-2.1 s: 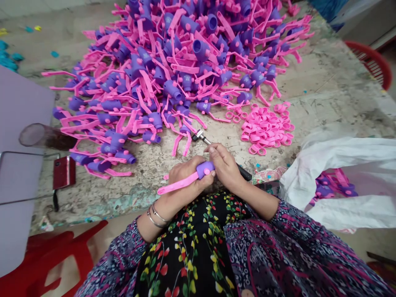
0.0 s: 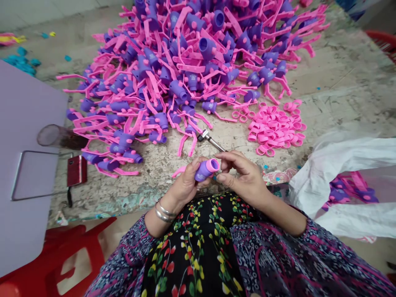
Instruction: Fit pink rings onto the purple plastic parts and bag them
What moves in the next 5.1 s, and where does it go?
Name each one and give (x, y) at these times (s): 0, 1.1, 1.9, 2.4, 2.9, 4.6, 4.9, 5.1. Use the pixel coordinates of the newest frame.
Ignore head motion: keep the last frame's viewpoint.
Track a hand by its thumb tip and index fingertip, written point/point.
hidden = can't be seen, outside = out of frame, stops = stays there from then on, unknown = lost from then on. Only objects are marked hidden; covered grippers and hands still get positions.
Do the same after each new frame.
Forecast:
purple plastic part with pink arms: (205, 170) (205, 172) (219, 195) (224, 215) (220, 212) (318, 172) hidden hidden
pink ring: (213, 165) (213, 165) (235, 199) (235, 218) (228, 214) (340, 168) hidden hidden
left hand: (198, 159)/(209, 169) (205, 166)/(211, 172) (235, 199)/(226, 194) (215, 193)/(223, 203) (214, 196)/(214, 206) (254, 211)/(257, 189) (241, 202)/(245, 190) (240, 196)/(243, 185)
right hand: (217, 175)/(214, 159) (212, 170)/(209, 163) (233, 151)/(203, 173) (237, 173)/(204, 190) (222, 176)/(211, 181) (341, 168)/(310, 163) outside (341, 160)/(338, 152)

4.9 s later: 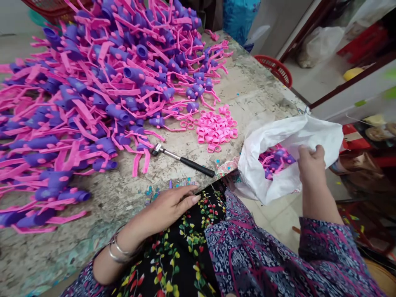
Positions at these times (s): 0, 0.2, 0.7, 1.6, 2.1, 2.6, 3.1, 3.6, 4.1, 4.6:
purple plastic part with pink arms: (157, 121) (157, 121) (157, 121) (157, 151) (171, 165) (166, 175) (168, 176) (168, 166) (155, 165) (155, 169)
pink ring: hidden hidden hidden hidden hidden hidden hidden (208, 148) (171, 167) (170, 171)
left hand: (196, 199)/(201, 187) (194, 194)/(198, 184) (160, 178)/(167, 177) (152, 162)/(153, 151) (170, 173)/(164, 163) (158, 170)/(158, 183) (165, 165)/(172, 182) (178, 166)/(170, 178) (170, 170)/(167, 174) (170, 176)/(169, 174)
right hand: (300, 139)/(293, 137) (255, 141)/(254, 136) (166, 133)/(164, 130) (159, 168)/(165, 165) (168, 171)/(172, 157) (176, 179)/(163, 176) (199, 160)/(195, 153) (209, 148)/(206, 148) (175, 172)/(173, 160) (174, 178)/(164, 167)

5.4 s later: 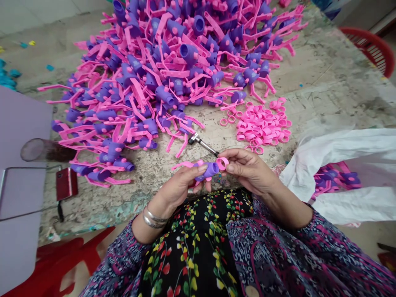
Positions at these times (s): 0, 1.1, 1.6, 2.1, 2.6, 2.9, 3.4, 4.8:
purple plastic part with pink arms: (207, 171) (206, 170) (202, 169) (202, 173) (203, 177) (204, 178) (204, 179) (206, 175)
pink ring: (222, 163) (217, 166) (215, 167) (215, 170) (214, 173) (213, 174) (214, 176) (215, 177)
left hand: (206, 166)/(211, 179) (209, 166)/(207, 184) (208, 168)/(204, 173) (203, 170)/(204, 176) (205, 170)/(207, 181) (203, 168)/(206, 186) (204, 170)/(201, 189) (209, 167)/(202, 168)
right hand: (226, 169)/(222, 157) (217, 173)/(215, 162) (214, 172)/(212, 164) (211, 179)/(208, 166) (211, 182)/(208, 171) (211, 181)/(208, 173) (211, 185)/(209, 177) (210, 142)/(199, 149)

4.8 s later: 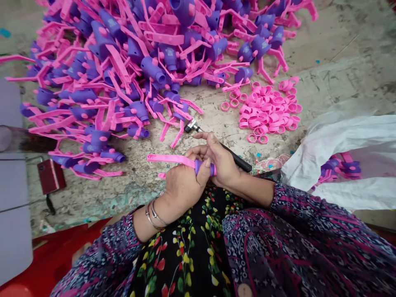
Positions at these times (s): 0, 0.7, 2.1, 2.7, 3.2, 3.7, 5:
purple plastic part with pink arms: (175, 118) (175, 118) hidden (194, 150) (201, 165) (205, 165) (198, 154)
pink ring: hidden hidden hidden (245, 142) (224, 149) (220, 157) (208, 151)
left hand: (208, 160)/(200, 160) (201, 154)/(204, 167) (183, 125)/(178, 129) (196, 158)/(187, 144) (204, 179)/(200, 154) (209, 177)/(205, 154) (191, 141)/(200, 167)
right hand: (209, 131)/(197, 138) (220, 131)/(193, 143) (339, 141)/(340, 126) (247, 144)/(245, 143) (228, 150)/(221, 144) (220, 165)/(217, 152) (206, 161)/(199, 148)

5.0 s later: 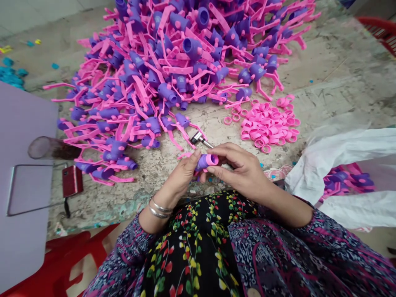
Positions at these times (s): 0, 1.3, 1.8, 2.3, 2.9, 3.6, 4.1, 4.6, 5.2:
purple plastic part with pink arms: (204, 163) (202, 171) (201, 168) (203, 167) (204, 166) (202, 164) (200, 163) (201, 166) (203, 169)
pink ring: (212, 159) (225, 165) (226, 159) (221, 160) (217, 163) (215, 162) (213, 161) (209, 164) (210, 167)
left hand: (197, 151)/(205, 175) (195, 161)/(213, 169) (196, 158)/(204, 182) (197, 158)/(204, 181) (203, 157)/(198, 186) (206, 161)/(197, 178) (204, 161)/(196, 167) (194, 157)/(198, 176) (194, 159)/(199, 177)
right hand: (210, 168)/(204, 157) (233, 170)/(223, 155) (232, 154)/(221, 151) (227, 161)/(218, 152) (221, 166)/(217, 157) (215, 165)/(214, 157) (210, 166)/(211, 157) (205, 170)/(203, 160) (205, 175)/(206, 164)

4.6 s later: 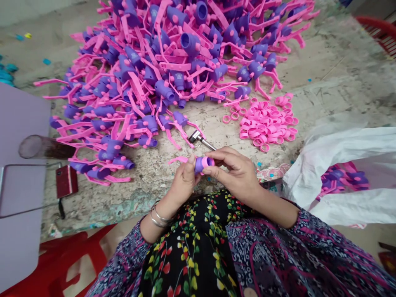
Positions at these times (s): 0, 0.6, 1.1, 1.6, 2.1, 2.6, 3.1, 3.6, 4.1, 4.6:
left hand: (192, 155)/(196, 175) (192, 157)/(197, 176) (197, 158)/(198, 178) (199, 159)/(200, 176) (202, 160)/(201, 178) (197, 156)/(200, 175) (202, 159)/(201, 168) (202, 155)/(200, 174) stops
right hand: (204, 169)/(201, 158) (204, 174)/(204, 163) (208, 177)/(207, 168) (204, 160)/(199, 148) (204, 167)/(197, 156) (230, 147)/(214, 152) (215, 154)/(210, 152) (211, 158)/(197, 145) (208, 159)/(195, 150) (231, 140)/(213, 145)

